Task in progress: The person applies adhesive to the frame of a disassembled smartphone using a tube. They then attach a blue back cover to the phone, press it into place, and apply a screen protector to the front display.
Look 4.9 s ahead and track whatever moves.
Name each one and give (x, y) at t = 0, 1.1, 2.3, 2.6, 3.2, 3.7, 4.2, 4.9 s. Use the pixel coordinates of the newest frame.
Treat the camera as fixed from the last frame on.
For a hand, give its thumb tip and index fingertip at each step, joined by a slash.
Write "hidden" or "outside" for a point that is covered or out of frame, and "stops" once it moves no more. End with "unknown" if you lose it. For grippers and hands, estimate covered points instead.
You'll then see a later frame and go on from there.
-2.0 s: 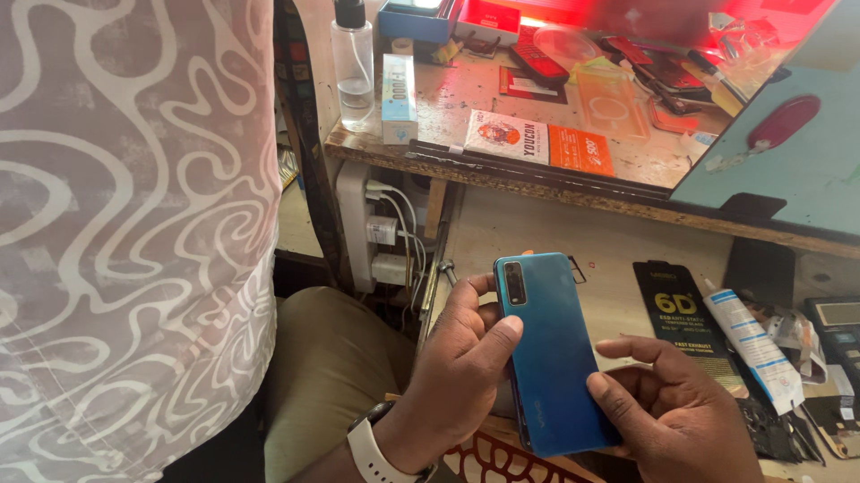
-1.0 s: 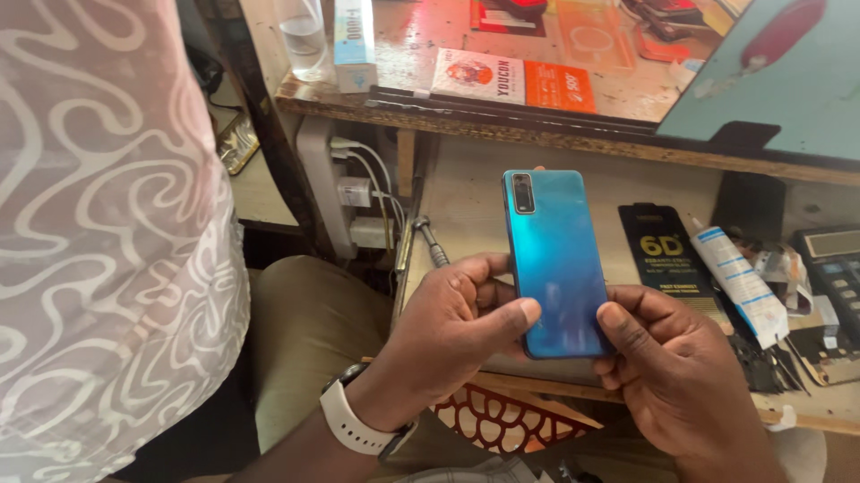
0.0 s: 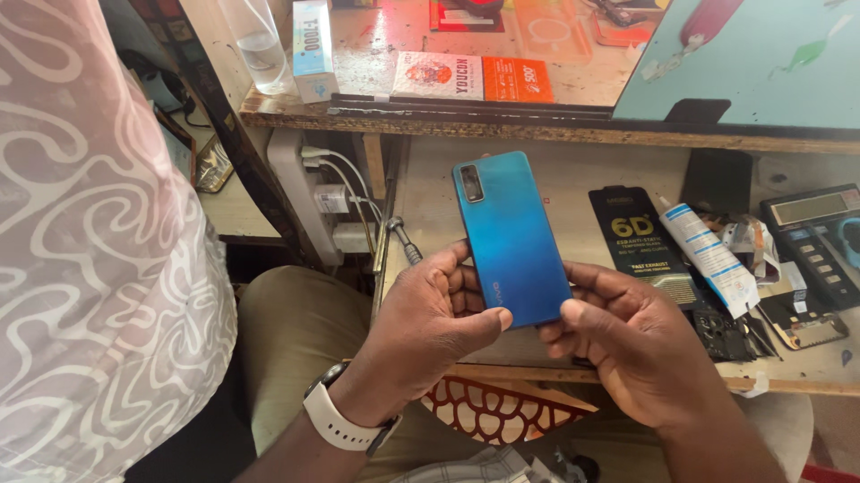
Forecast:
blue smartphone: (512, 240) (521, 232) (554, 293) (553, 289) (544, 296) (545, 295) (534, 299) (547, 295)
left hand: (511, 315)/(514, 256) (506, 298)/(509, 252) (498, 312)/(517, 305) (488, 309)/(498, 288) (503, 301)/(498, 284) (499, 291)/(502, 282) (534, 280)/(525, 258) (536, 318)/(487, 225)
right hand: (573, 307)/(544, 272) (535, 322)/(545, 280) (612, 287)/(595, 256) (609, 291)/(594, 268) (593, 298)/(581, 272) (589, 308)/(584, 279) (573, 317)/(573, 291) (612, 293)/(604, 266)

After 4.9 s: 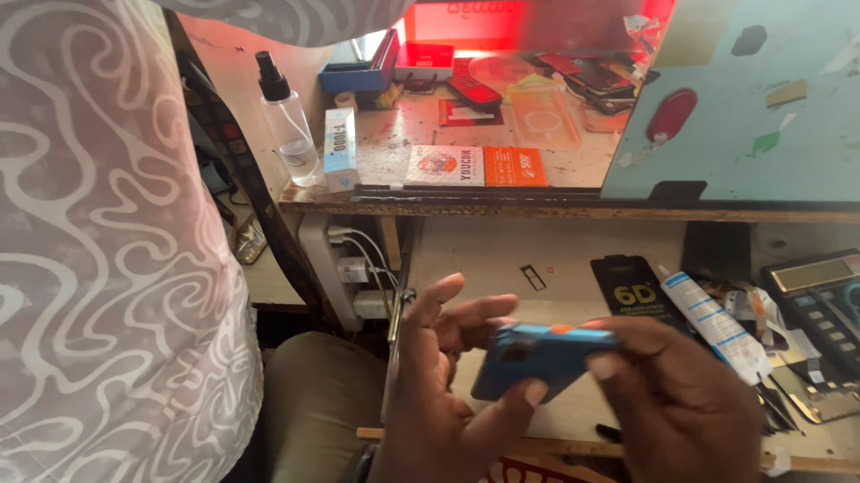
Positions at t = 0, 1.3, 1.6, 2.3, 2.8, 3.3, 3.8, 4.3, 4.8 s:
blue smartphone: (540, 361) (520, 312) (513, 306) (500, 324) (493, 319) (474, 314) (463, 328) (466, 335) (469, 334)
black 6D screen protector sheet: (634, 293) (634, 293) (634, 293) (634, 293) (634, 293) (634, 293) (634, 293) (678, 271) (632, 295)
HD+ Quality printed screen film: hidden hidden hidden hidden hidden (478, 312) (463, 328) (466, 335) (469, 334)
left hand: (526, 383)/(482, 303) (503, 373)/(501, 328) (505, 369)/(497, 327) (479, 340)/(487, 337) (494, 344)/(466, 308) (450, 328)/(468, 319) (453, 335)/(468, 329) (458, 341)/(472, 333) (465, 345)/(474, 330)
right hand: (603, 358)/(595, 333) (572, 344)/(542, 343) (546, 378)/(535, 325) (564, 383)/(532, 340) (555, 388)/(549, 354) (518, 421)/(517, 379) (643, 372)/(640, 312) (746, 312)/(735, 281) (701, 352)/(707, 317)

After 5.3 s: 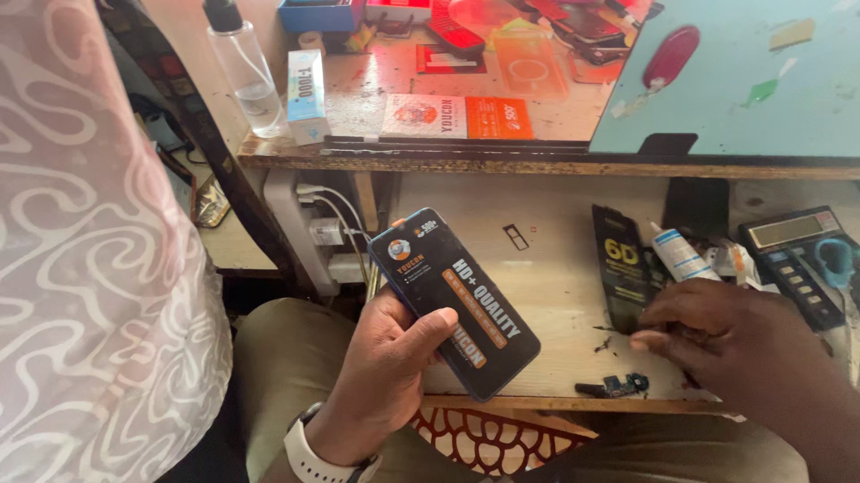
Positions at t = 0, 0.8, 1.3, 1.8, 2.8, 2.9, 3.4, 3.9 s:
blue smartphone: (454, 303) (450, 301) (451, 305) (448, 315) (445, 324) (445, 329) (448, 343) (454, 344)
black 6D screen protector sheet: (626, 266) (607, 280) (621, 277) stops
HD+ Quality printed screen film: (454, 303) (450, 301) (451, 305) (447, 319) (442, 331) (443, 336) hidden hidden
left hand: (447, 311)/(457, 287) (443, 311)/(451, 287) (443, 314)/(453, 290) (448, 343)/(465, 308) (449, 350)/(449, 310) (450, 353)/(450, 315) (451, 365)/(450, 330) (454, 365)/(452, 332)
right hand: (634, 343)/(652, 326) (628, 321)/(627, 309) (545, 313)/(565, 314) (544, 292)/(566, 293) (517, 360)/(526, 329) (514, 359)/(523, 327) (513, 385)/(517, 314) (475, 366)/(485, 333)

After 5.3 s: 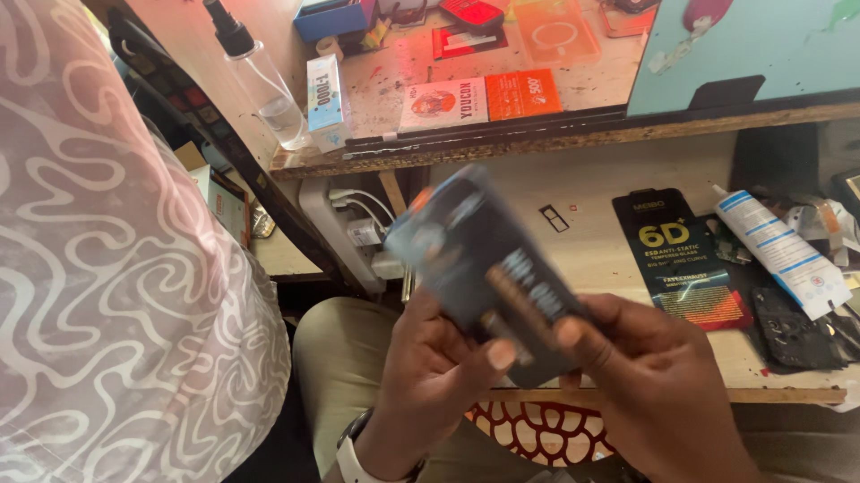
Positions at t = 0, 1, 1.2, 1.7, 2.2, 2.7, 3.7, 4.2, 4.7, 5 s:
blue smartphone: (490, 275) (515, 265) (508, 268) (451, 304) (448, 306) (451, 307) (451, 311) (470, 301) (464, 291) (471, 301)
HD+ Quality printed screen film: (490, 275) (515, 265) (508, 268) (448, 304) (445, 306) (449, 307) (450, 311) (470, 301) (464, 291) (471, 301)
left hand: (499, 349)/(496, 289) (495, 314)/(516, 313) (491, 311)/(498, 287) (466, 326)/(452, 292) (456, 323)/(443, 289) (458, 322)/(451, 289) (465, 330)/(456, 279) (485, 315)/(474, 278) (461, 302)/(457, 263) (473, 317)/(463, 263)
right hand: (567, 332)/(546, 318) (584, 297)/(559, 303) (560, 332)/(544, 331) (522, 376)/(522, 363) (556, 353)/(537, 324) (562, 317)/(556, 304) (587, 317)/(571, 311) (622, 320)/(635, 270) (586, 373)/(588, 315) (549, 373)/(546, 315)

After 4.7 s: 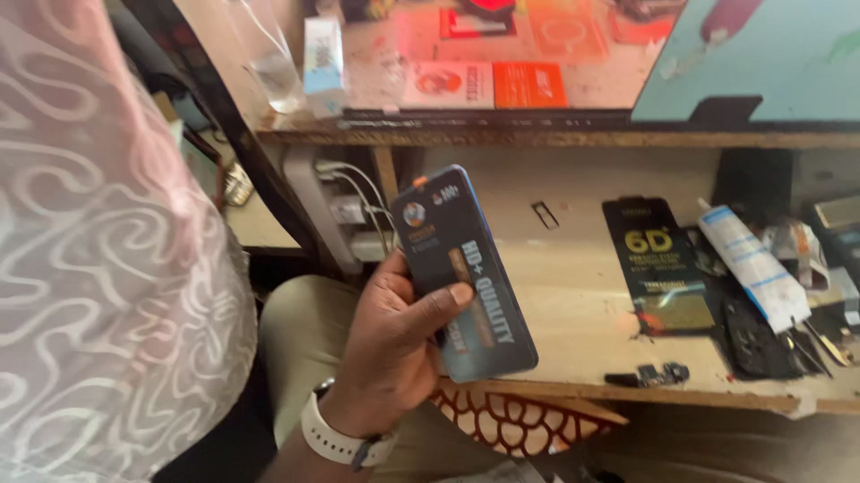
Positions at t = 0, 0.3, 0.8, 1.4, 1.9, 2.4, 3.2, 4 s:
blue smartphone: (464, 275) (470, 286) (507, 294) (522, 302) (490, 285) (455, 256) (460, 274) (470, 274)
HD+ Quality printed screen film: (464, 275) (470, 286) (507, 294) (522, 302) (481, 296) hidden hidden hidden
left hand: (461, 286)/(457, 246) (472, 303)/(464, 246) (497, 312)/(489, 253) (509, 317)/(523, 284) (451, 261)/(477, 255) (445, 302)/(398, 229) (454, 330)/(434, 269) (458, 297)/(461, 246)
right hand: (576, 370)/(581, 313) (538, 367)/(538, 309) (548, 324)/(545, 298) (543, 188)/(540, 189) (494, 256)/(504, 253) (632, 378)/(632, 366) (539, 306)/(555, 293) (542, 299)/(530, 294)

